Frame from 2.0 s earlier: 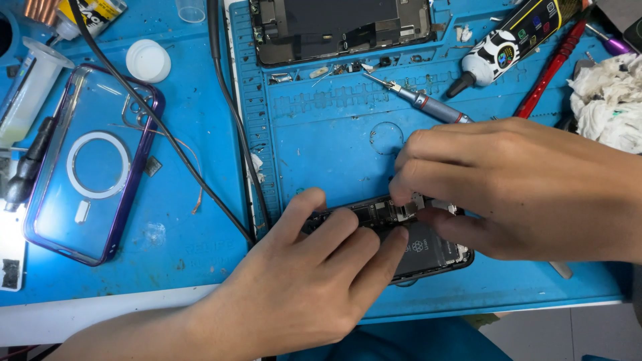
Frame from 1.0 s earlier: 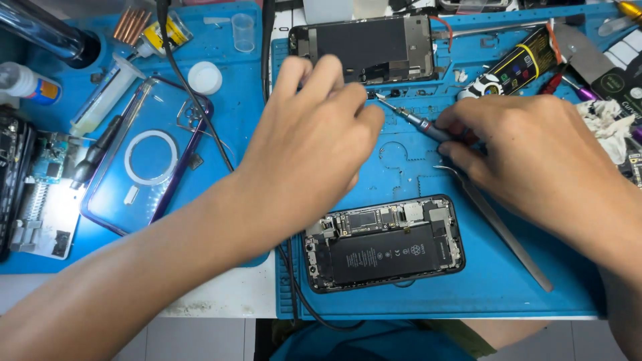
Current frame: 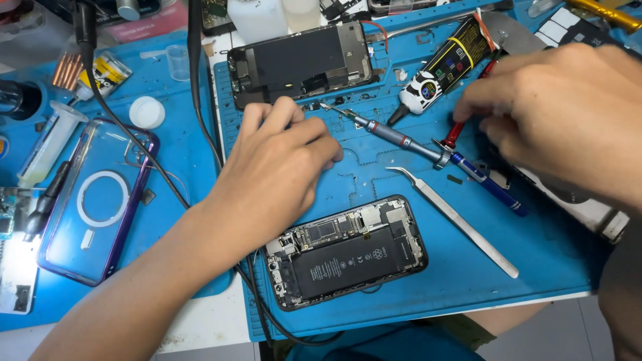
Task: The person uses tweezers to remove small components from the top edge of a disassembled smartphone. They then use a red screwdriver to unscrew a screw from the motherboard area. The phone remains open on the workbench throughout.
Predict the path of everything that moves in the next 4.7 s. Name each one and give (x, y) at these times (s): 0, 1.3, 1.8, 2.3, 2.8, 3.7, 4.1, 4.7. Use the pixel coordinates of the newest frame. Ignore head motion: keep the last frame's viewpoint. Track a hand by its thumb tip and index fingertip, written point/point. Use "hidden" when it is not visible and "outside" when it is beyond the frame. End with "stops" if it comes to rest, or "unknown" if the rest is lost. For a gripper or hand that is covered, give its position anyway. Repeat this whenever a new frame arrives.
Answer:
red screwdriver: (468, 105) (442, 68) (471, 70) (506, 54) outside (586, 2) (593, 3) (501, 103)
left hand: (328, 156)/(331, 157) (325, 156)/(324, 156) (318, 155)/(328, 158) (347, 161)/(395, 158) (427, 141)/(482, 145) (425, 155)/(463, 169) (433, 151)/(464, 156) (383, 171)/(350, 158)
right hand: (486, 127)/(462, 111) (472, 40)/(453, 38) (481, 94)/(467, 38) (503, 71)/(473, 48) (541, 15)/(567, 14) (519, 25)/(543, 25) (524, 21)/(555, 32) (441, 110)/(431, 31)

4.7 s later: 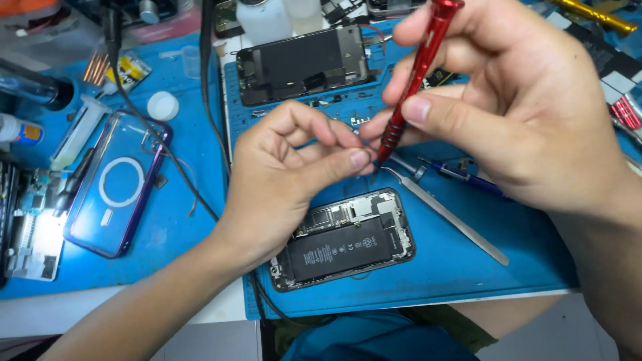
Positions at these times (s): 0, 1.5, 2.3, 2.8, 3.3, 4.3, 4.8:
red screwdriver: (414, 80) (406, 131) (387, 162) (382, 164) (364, 171) (384, 128) (397, 125)
left hand: (362, 158)/(332, 145) (347, 203)/(308, 173) (349, 209)/(322, 184) (347, 209)/(324, 182) (316, 208)/(331, 185) (336, 206)/(330, 198) (341, 201)/(333, 206)
right hand: (411, 102)/(402, 31) (397, 162)/(400, 101) (377, 205)/(369, 144) (373, 204)/(376, 137) (363, 205)/(355, 151) (370, 171)/(398, 96) (379, 165)/(403, 95)

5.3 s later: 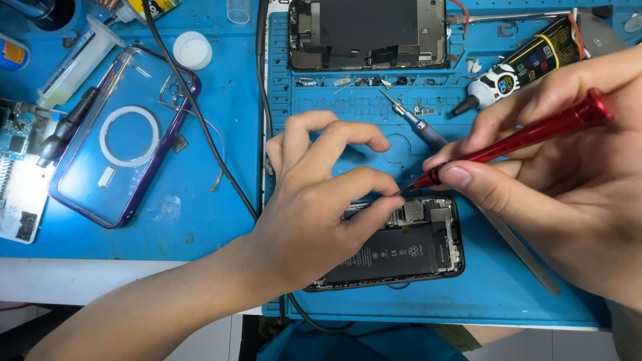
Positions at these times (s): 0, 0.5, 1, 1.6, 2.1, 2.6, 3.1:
red screwdriver: (512, 143) (503, 169) (488, 167) (471, 179) (467, 180) (465, 188) (485, 168)
left hand: (402, 197)/(388, 206) (403, 195)/(388, 204) (383, 204)/(391, 199) (401, 261)/(401, 225) (402, 256)/(401, 225) (401, 255)/(402, 223) (396, 259)/(403, 218)
right hand: (455, 179)/(534, 110) (449, 197)/(523, 133) (436, 203)/(501, 138) (429, 208)/(468, 152) (425, 207)/(466, 157) (422, 213)/(464, 170) (439, 199)/(496, 145)

